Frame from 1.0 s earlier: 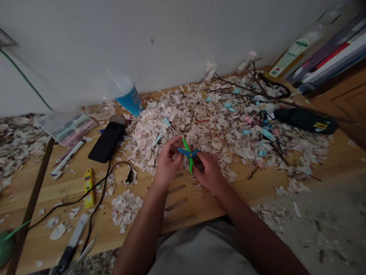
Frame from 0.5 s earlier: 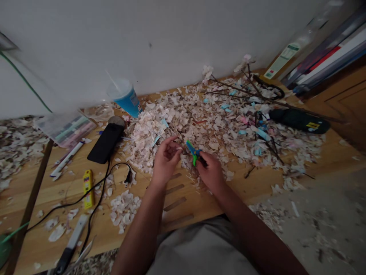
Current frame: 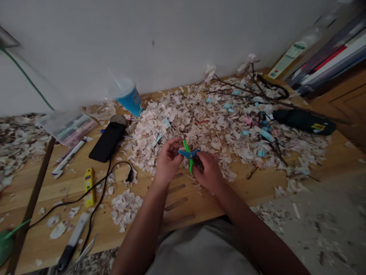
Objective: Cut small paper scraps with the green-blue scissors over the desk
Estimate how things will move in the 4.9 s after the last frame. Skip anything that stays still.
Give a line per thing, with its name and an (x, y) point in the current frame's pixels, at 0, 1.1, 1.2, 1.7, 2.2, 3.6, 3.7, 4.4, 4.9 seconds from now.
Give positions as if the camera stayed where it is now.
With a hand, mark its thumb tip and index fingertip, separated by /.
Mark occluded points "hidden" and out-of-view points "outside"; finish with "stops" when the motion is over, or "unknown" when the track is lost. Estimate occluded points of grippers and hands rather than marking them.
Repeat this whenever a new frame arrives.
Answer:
green-blue scissors: (189, 154) (211, 150) (209, 150) (233, 156) (265, 170) (198, 146) (198, 149) (207, 148) (191, 153)
small pale paper scrap: (180, 149) (194, 156) (194, 156) hidden hidden hidden hidden hidden hidden
small pale paper scrap: hidden hidden hidden (212, 162) (242, 172) (190, 151) (190, 151) (185, 149) (178, 146)
left hand: (185, 153)/(181, 140) (196, 156)/(191, 149) (197, 156)/(192, 149) (126, 208)/(128, 200) (199, 184)/(202, 173) (190, 151)/(187, 148) (190, 152)/(187, 148) (189, 149)/(183, 145) (183, 147)/(176, 141)
right hand: (194, 166)/(192, 156) (199, 158)/(200, 150) (197, 159)/(199, 150) (212, 159)/(215, 153) (241, 169)/(244, 163) (190, 154)/(193, 146) (192, 155)/(194, 145) (198, 154)/(201, 144) (194, 164)/(194, 149)

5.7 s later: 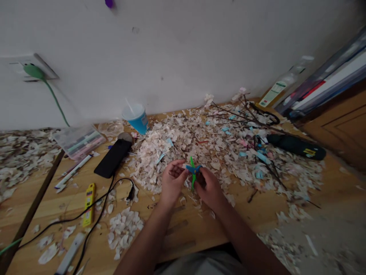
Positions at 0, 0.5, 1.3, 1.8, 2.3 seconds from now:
green-blue scissors: (193, 170) (207, 175) (237, 186) (216, 195) (215, 192)
left hand: (190, 169)/(184, 162) (184, 166)/(184, 164) (215, 190)/(216, 187) (203, 184)/(206, 184) (124, 157)/(110, 149)

